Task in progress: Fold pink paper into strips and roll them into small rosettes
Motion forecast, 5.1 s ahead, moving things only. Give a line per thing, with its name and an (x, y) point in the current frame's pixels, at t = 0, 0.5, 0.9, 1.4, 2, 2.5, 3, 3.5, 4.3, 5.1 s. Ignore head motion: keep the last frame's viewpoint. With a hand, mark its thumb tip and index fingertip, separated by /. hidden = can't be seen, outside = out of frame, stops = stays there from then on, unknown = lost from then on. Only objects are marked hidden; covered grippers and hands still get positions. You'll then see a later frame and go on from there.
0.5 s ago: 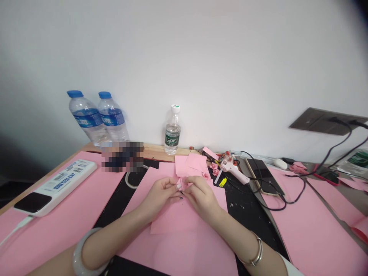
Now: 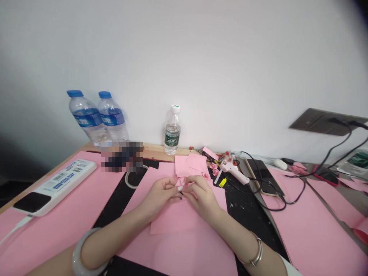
small folded pink paper: (182, 184) (181, 183) (181, 183) (181, 184) (181, 183) (181, 186) (181, 188) (181, 193) (183, 195) (183, 191)
left hand: (186, 187)/(180, 189) (186, 186)/(180, 188) (187, 188)/(183, 186) (186, 191)/(182, 179) (186, 188)/(183, 177) (184, 184)/(180, 185) (186, 189)/(180, 192) (186, 195)/(178, 195) (184, 193)/(178, 199) (182, 192)/(179, 197)
right hand: (185, 189)/(184, 194) (188, 186)/(191, 194) (188, 187)/(193, 195) (188, 188)/(192, 196) (190, 187)/(191, 193) (190, 187)/(191, 193) (188, 185)/(189, 191) (186, 189)/(191, 197) (186, 190)/(191, 197) (185, 188)/(191, 194)

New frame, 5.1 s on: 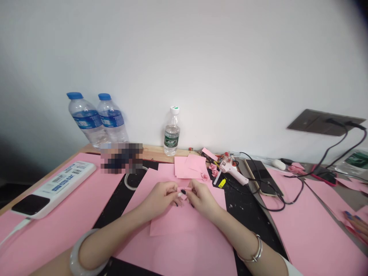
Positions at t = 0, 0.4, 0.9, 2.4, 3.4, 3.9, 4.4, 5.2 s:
small folded pink paper: (183, 192) (183, 193) (184, 195) (181, 193) (183, 197) (184, 196) (185, 206) (183, 195)
left hand: (182, 193)/(179, 198) (182, 192)/(179, 198) (184, 189)/(178, 197) (183, 196)/(182, 201) (188, 195)/(185, 200) (188, 195)/(189, 199) (189, 205)/(185, 209) (189, 198)/(184, 199)
right hand: (185, 189)/(191, 195) (185, 188)/(191, 193) (187, 186)/(193, 195) (184, 192)/(182, 192) (187, 189)/(184, 198) (193, 186)/(181, 195) (183, 196)/(193, 202) (184, 189)/(189, 196)

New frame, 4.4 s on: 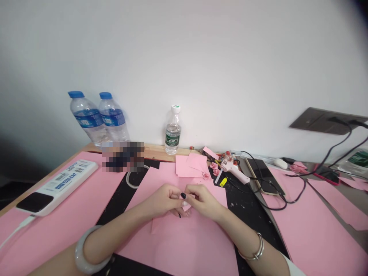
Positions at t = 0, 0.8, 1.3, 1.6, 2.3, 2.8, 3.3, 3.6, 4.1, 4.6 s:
small folded pink paper: (186, 205) (184, 194) (183, 187) (184, 186) (180, 187) (180, 187) (181, 188) (180, 189) (183, 187) (184, 188)
left hand: (190, 203)/(186, 207) (190, 196)/(185, 198) (183, 184)/(187, 181) (183, 185)/(186, 178) (184, 184)/(186, 183) (185, 184)/(186, 183) (186, 184)/(186, 185) (188, 188)/(186, 189) (187, 189)/(190, 183) (187, 188)/(190, 182)
right hand: (184, 194)/(194, 201) (185, 187)/(190, 195) (188, 188)/(184, 189) (185, 191)/(182, 181) (189, 189)/(188, 184) (186, 190)/(187, 181) (185, 193)/(183, 191) (181, 195)/(182, 196) (185, 189)/(185, 191) (186, 186)/(190, 191)

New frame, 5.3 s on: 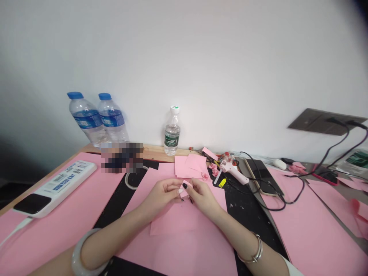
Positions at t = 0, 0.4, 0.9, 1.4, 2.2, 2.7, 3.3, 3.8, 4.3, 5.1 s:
left hand: (186, 190)/(189, 184) (189, 196)/(184, 193) (188, 194)/(184, 188) (185, 188)/(181, 191) (181, 185)/(180, 192) (181, 185)/(180, 192) (183, 189)/(182, 194) (181, 184)/(183, 185) (183, 187)/(185, 185) (181, 189)/(185, 188)
right hand: (184, 185)/(190, 192) (185, 188)/(192, 196) (187, 182)/(191, 192) (189, 185)/(187, 186) (189, 186)/(188, 185) (189, 186)/(189, 184) (187, 186)/(185, 188) stops

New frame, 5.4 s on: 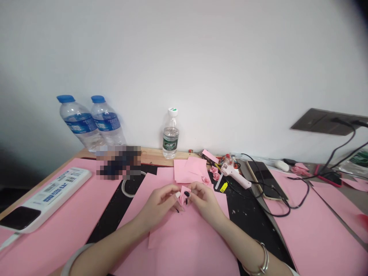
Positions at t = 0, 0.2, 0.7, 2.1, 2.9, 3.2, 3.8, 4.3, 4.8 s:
small folded pink paper: (184, 195) (184, 196) (183, 196) (179, 195) (184, 192) (183, 193) (183, 195) (183, 200) (185, 206)
left hand: (181, 194)/(185, 198) (183, 196)/(185, 198) (183, 193)/(185, 197) (181, 195)/(181, 199) (175, 196)/(181, 201) (177, 197)/(180, 204) (179, 194)/(176, 197) (184, 202)/(181, 206) (179, 207)/(174, 214)
right hand: (185, 191)/(187, 195) (184, 192)/(187, 196) (182, 195)/(185, 197) (184, 193)/(182, 198) (190, 200)/(185, 199) (189, 201)/(182, 196) (184, 196)/(183, 203) (184, 197)/(189, 210) (181, 203)/(184, 206)

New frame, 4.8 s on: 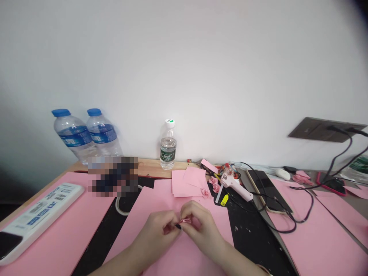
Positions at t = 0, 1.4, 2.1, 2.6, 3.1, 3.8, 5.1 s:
small folded pink paper: (183, 223) (182, 225) (180, 225) (183, 223) (185, 233) (184, 211) (183, 220)
left hand: (177, 225)/(172, 234) (180, 226)/(170, 234) (182, 222)/(172, 229) (184, 225)/(174, 234) (187, 230)/(180, 245) (186, 215)/(186, 230) (184, 211)/(188, 227)
right hand: (180, 221)/(182, 223) (181, 218)/(185, 227) (181, 214)/(188, 223) (187, 208)/(194, 223) (181, 219)/(191, 232) (189, 205)/(196, 220) (187, 209)/(184, 216)

